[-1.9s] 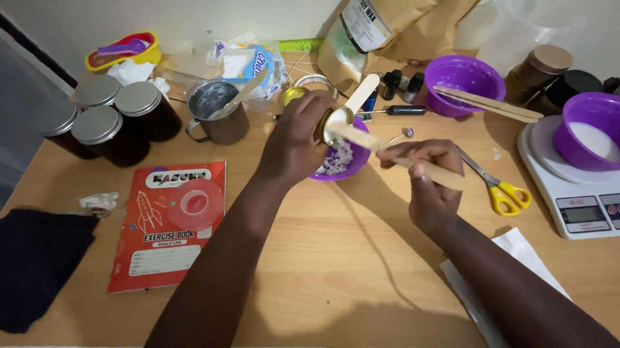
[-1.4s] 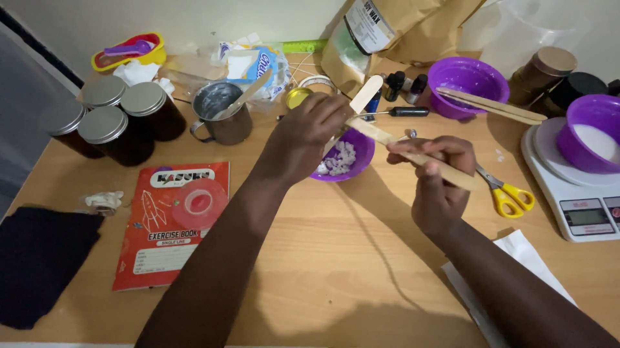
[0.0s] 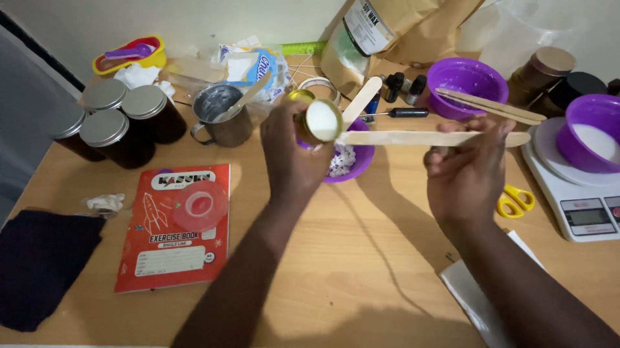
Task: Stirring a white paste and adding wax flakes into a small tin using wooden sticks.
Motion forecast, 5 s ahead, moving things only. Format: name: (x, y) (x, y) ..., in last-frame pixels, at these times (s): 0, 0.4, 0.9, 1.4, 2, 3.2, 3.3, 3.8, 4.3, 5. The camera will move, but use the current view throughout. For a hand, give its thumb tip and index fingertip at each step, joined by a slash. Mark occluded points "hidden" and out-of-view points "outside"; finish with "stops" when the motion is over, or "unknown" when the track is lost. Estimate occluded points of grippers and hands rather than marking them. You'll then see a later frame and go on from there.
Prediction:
small gold tin of white paste: (321, 122) (385, 235) (378, 229) stops
wide wooden stick: (433, 138) (462, 158) (435, 183) (430, 185) (426, 173) (415, 174) (413, 175) (412, 176) (433, 183) (422, 172)
left hand: (333, 139)/(308, 112) (381, 264)/(377, 221) (374, 257)/(376, 212) stops
right hand: (511, 129)/(475, 128) (520, 109)/(493, 119) (464, 163)/(452, 165) (450, 162)/(438, 172) (448, 139)/(434, 152) (437, 129)/(422, 144) (435, 129)/(419, 145) (434, 125)/(417, 144) (449, 158)/(437, 172) (426, 134)/(418, 154)

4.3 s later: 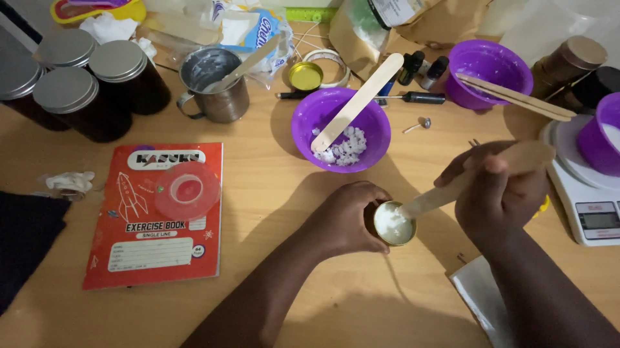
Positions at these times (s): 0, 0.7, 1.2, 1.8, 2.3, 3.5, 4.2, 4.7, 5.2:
wide wooden stick: (469, 182) (456, 167) (456, 163) (452, 163) (436, 166) (466, 180) (442, 163) (472, 191) (468, 183)
right hand: (497, 154)/(471, 168) (471, 124)/(449, 146) (476, 115)/(456, 133) (477, 113)/(463, 129) (463, 114)/(443, 132) (512, 168)/(486, 160) (495, 124)/(462, 135) (512, 176)/(471, 190) (510, 166)/(486, 164)

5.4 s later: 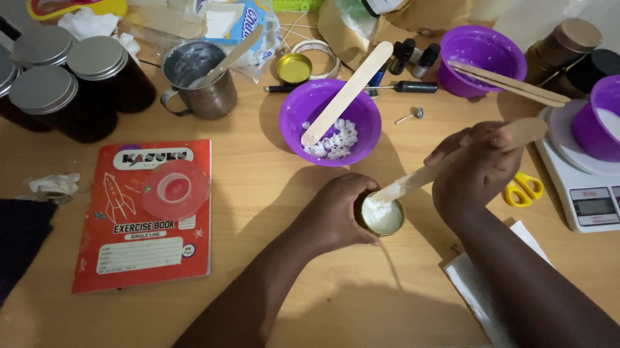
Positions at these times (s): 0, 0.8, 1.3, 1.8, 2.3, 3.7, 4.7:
wide wooden stick: (455, 163) (422, 155) (464, 176) (456, 172) (446, 156) (448, 179) (422, 162)
left hand: (380, 246)/(376, 204) (367, 245)/(379, 178) (382, 262)/(371, 204) (377, 244)/(372, 205) (366, 236)/(385, 198) (378, 242)/(377, 200) (368, 239)/(380, 181)
right hand: (508, 141)/(475, 139) (466, 111)/(435, 126) (509, 155)/(472, 159) (499, 155)/(470, 149) (496, 125)/(461, 134) (576, 152)/(500, 172) (505, 100)/(459, 138)

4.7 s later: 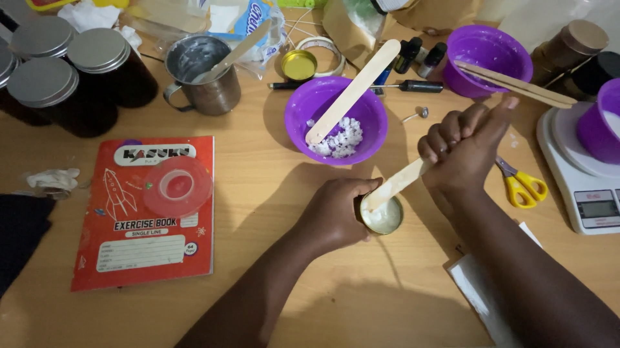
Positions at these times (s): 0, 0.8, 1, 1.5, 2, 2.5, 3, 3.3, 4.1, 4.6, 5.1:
wide wooden stick: (428, 162) (460, 179) (458, 191) (460, 184) (453, 169) (442, 165) (426, 167) (434, 166) (458, 179) (453, 169) (447, 166)
left hand: (371, 240)/(384, 180) (391, 255)/(375, 196) (382, 243)/(372, 200) (379, 242)/(373, 200) (380, 246)/(375, 201) (380, 249)/(379, 200) (377, 248)/(376, 191) (368, 225)/(391, 190) (379, 243)/(373, 199) stops
right hand: (515, 101)/(466, 138) (592, 138)/(507, 168) (588, 186)/(507, 193) (588, 173)/(509, 183) (563, 128)/(496, 148) (541, 111)/(483, 145) (495, 110)/(462, 139) (514, 108)/(474, 142) (579, 142)/(510, 166) (561, 119)/(500, 147) (541, 110)/(490, 144)

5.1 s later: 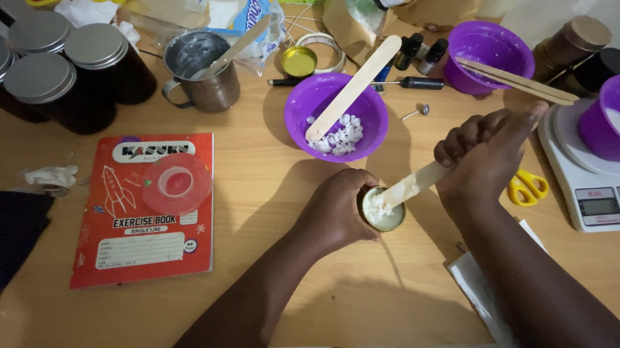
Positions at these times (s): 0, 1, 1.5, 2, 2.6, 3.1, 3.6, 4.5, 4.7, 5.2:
small gold tin of white paste: (383, 209) (383, 209) (384, 193) (341, 96) (349, 86) (353, 86) (356, 87) (308, 101) (313, 113) (335, 92)
wide wooden stick: (448, 164) (425, 165) (467, 151) (431, 121) (442, 129) (440, 135) (447, 129) (452, 120) (462, 111) (450, 112)
left hand: (378, 242)/(376, 198) (374, 242)/(377, 186) (369, 211)/(377, 166) (329, 95)/(350, 71) (334, 101)/(361, 91) (336, 99)/(367, 88) (336, 110)/(373, 90) (326, 129)/(291, 80) (318, 139)/(292, 92) (318, 111)/(327, 66)
right hand: (543, 107)/(491, 142) (490, 109)/(463, 136) (586, 98)/(502, 121) (470, 121)/(442, 116) (479, 120)/(464, 120) (462, 131)/(459, 133) (477, 121)/(468, 128) (521, 112)/(505, 117) (522, 108)/(511, 112) (511, 122)/(491, 116)

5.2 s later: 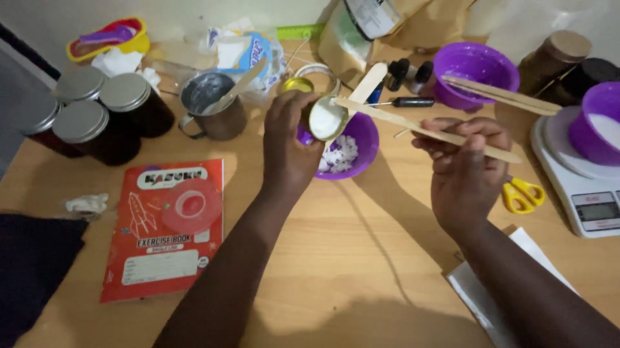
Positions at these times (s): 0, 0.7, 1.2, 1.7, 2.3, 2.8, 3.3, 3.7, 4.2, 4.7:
small gold tin of white paste: (326, 118) (334, 116) (341, 109) (323, 102) (374, 219) (372, 221) (376, 224) stops
wide wooden stick: (426, 130) (426, 136) (415, 140) (430, 146) (422, 130) (471, 148) (437, 194) (439, 186) (443, 178) (440, 174)
left hand: (314, 135)/(317, 97) (321, 129)/(331, 97) (320, 119)/(345, 103) (308, 113)/(327, 94) (371, 250)/(370, 203) (376, 259)/(372, 205) (379, 263)/(374, 212) stops
right hand: (477, 137)/(463, 132) (465, 134)/(455, 133) (452, 141)/(446, 142) (456, 148)/(462, 149) (474, 118)/(462, 120) (535, 98)/(507, 115) (470, 181)/(482, 169) (472, 162)/(486, 154) (485, 146)/(488, 146) (483, 138)/(486, 133)

